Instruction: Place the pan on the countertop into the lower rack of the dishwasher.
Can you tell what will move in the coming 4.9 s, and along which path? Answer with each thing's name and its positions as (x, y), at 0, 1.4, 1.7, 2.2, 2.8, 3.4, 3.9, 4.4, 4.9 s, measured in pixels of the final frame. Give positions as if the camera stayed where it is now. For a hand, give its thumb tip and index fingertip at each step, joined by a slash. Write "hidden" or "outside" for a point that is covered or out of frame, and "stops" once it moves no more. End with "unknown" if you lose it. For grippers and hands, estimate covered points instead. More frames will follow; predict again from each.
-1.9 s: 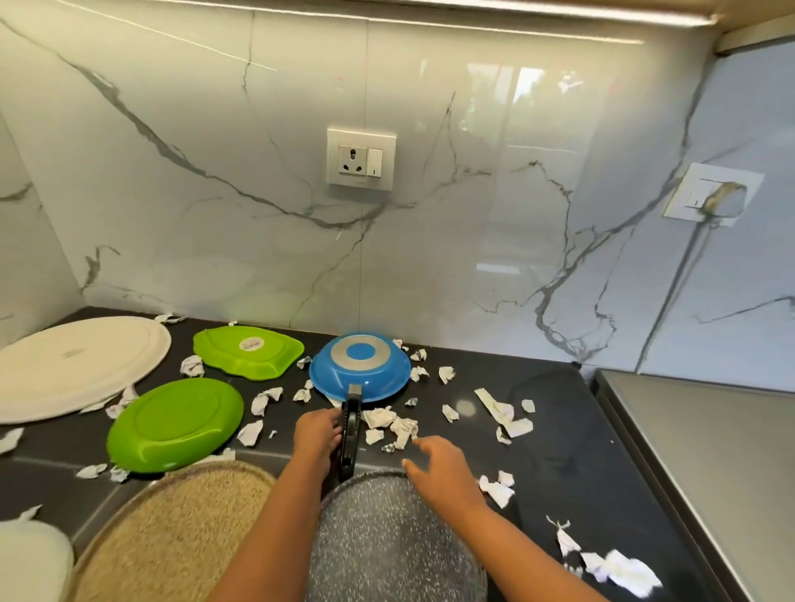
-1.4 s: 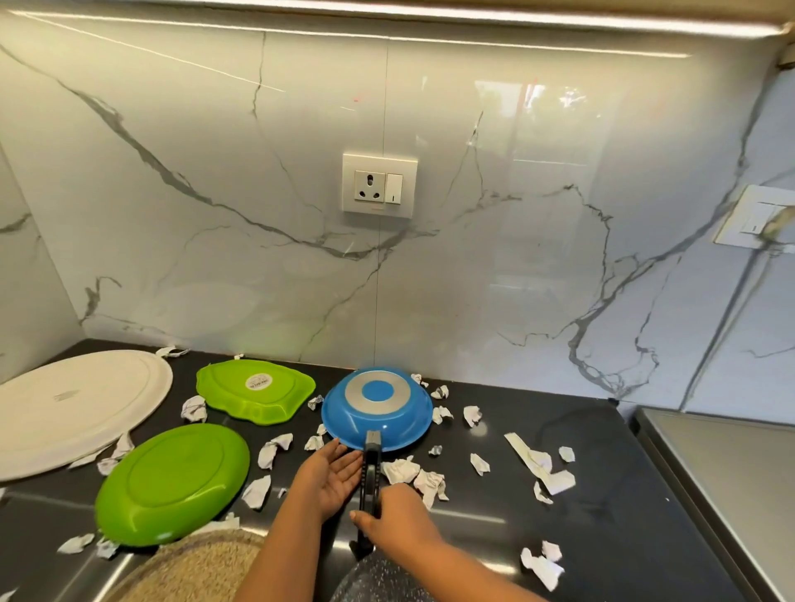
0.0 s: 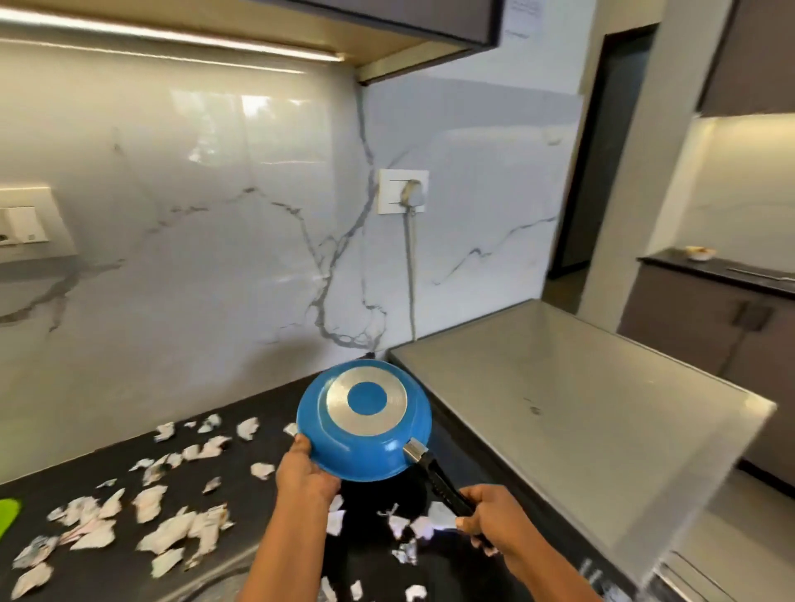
blue frying pan with black handle: (364, 418) outside outside outside outside outside outside outside outside
left hand: (319, 431)/(327, 424) (712, 562)/(745, 583) (688, 578)/(711, 600) outside outside outside outside outside outside
right hand: (473, 536)/(456, 517) outside outside outside outside outside outside outside outside

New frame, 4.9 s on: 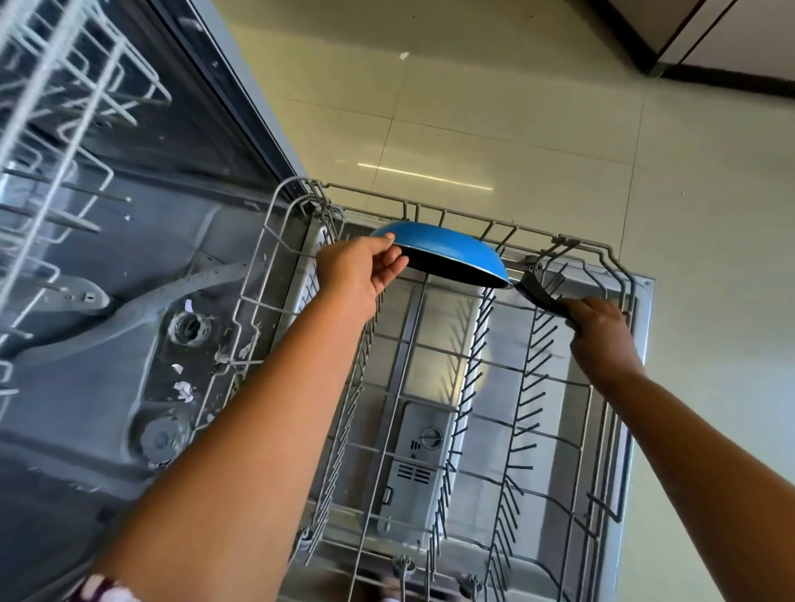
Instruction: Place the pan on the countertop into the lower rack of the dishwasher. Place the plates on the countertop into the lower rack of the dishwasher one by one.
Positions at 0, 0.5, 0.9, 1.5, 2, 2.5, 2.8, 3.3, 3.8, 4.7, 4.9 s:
blue frying pan with black handle: (441, 254) (437, 264) (436, 265) (434, 273) stops
left hand: (393, 242)/(391, 242) (400, 263)/(396, 276) (391, 295)/(390, 300) (326, 519)/(290, 453) unknown
right hand: (587, 326)/(565, 303) (575, 334)/(561, 293) (572, 368)/(562, 313) (521, 556)/(534, 452) unknown

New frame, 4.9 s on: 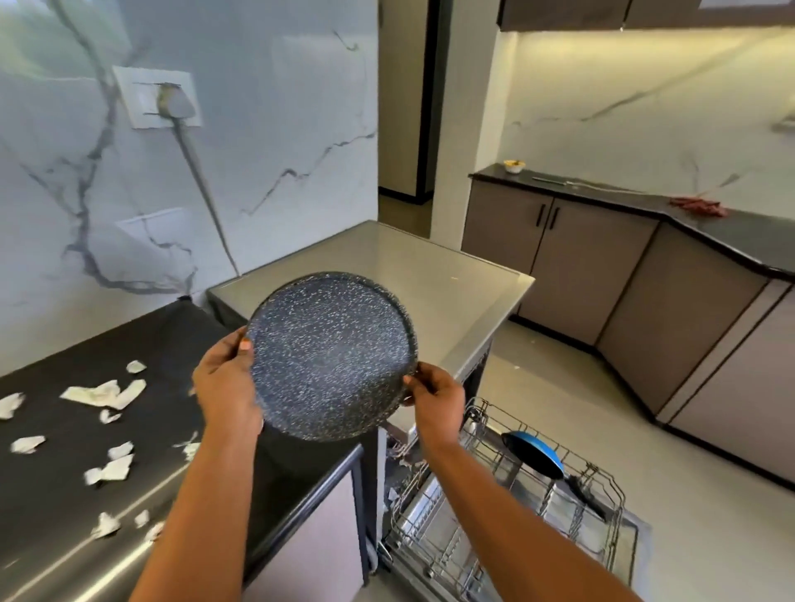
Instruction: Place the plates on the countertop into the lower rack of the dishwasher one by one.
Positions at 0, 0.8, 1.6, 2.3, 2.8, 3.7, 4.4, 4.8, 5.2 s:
dark gray speckled plate: (330, 356) (536, 422) (476, 482) (463, 504) (461, 494) (452, 493) stops
left hand: (263, 341)/(260, 328) (480, 396)/(476, 388) (443, 451)/(444, 457) (428, 477)/(430, 479) (423, 496)/(430, 491) (433, 488)/(432, 480) outside outside outside
right hand: (416, 381)/(415, 367) (577, 467)/(584, 455) (515, 514)/(512, 500) (496, 536)/(497, 527) (486, 532)/(490, 521) (488, 491)/(483, 479) (248, 525)/(234, 513) outside outside

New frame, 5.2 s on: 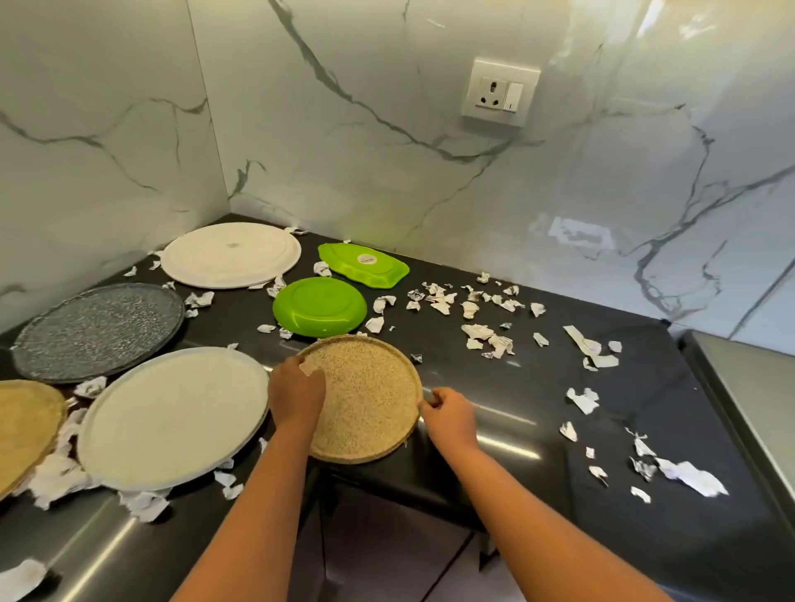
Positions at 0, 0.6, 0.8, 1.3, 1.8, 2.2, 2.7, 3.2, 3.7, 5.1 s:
tan speckled plate: (354, 397) (352, 394) (357, 391) (404, 381) (487, 413) (609, 502) outside outside outside outside
left hand: (317, 372)/(299, 362) (313, 359)/(303, 347) (311, 352)/(304, 338) (351, 336)/(347, 335) (442, 345)/(444, 343) (556, 418)/(557, 414) outside outside outside outside
right hand: (419, 402)/(427, 405) (415, 403)/(426, 399) (420, 397)/(428, 397) (464, 403)/(458, 403) (543, 465)/(538, 461) (684, 587)/(686, 593) outside outside outside outside

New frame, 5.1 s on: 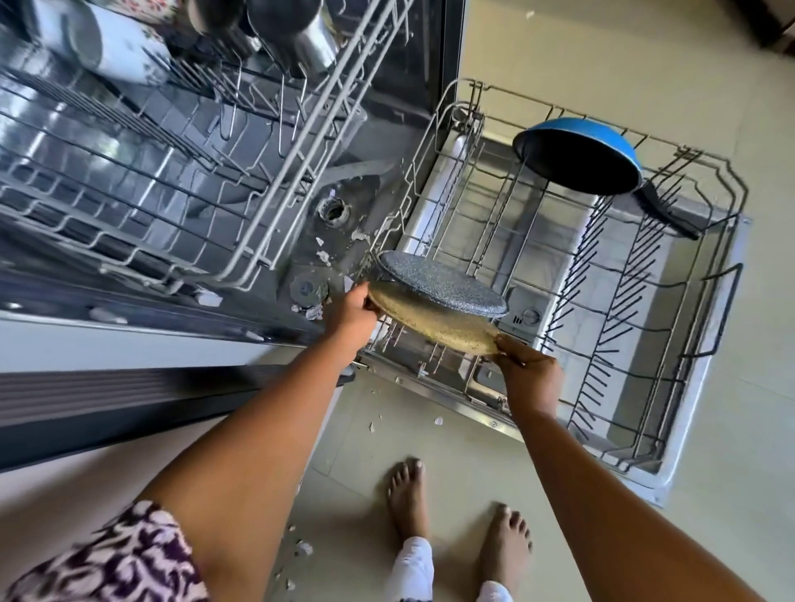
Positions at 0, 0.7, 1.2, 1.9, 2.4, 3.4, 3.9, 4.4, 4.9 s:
tan speckled plate: (435, 319) (415, 316) stops
left hand: (374, 312)/(382, 286) (383, 360)/(388, 340) (330, 434)/(332, 388) unknown
right hand: (495, 355)/(498, 337) (470, 376)/(486, 351) (459, 452)/(456, 393) unknown

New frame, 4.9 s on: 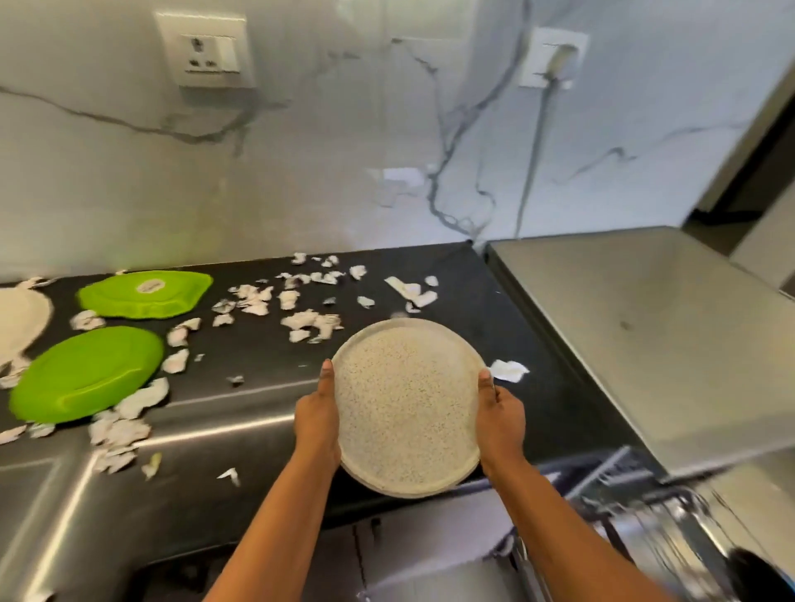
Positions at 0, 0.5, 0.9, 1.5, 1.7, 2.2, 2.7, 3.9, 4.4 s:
off-white speckled plate: (407, 407) (643, 490) (721, 596) outside outside (736, 576) (683, 565) (677, 573) (667, 563)
left hand: (339, 358)/(358, 395) (566, 402)/(572, 446) (659, 481)/(645, 504) (669, 581)/(678, 589) (654, 559)/(665, 568) (681, 497)/(684, 512) (652, 508)/(657, 509) (655, 519)/(662, 521) (651, 511)/(656, 514)
right hand: (496, 372)/(497, 413) (765, 494)/(730, 528) outside outside outside outside outside outside outside

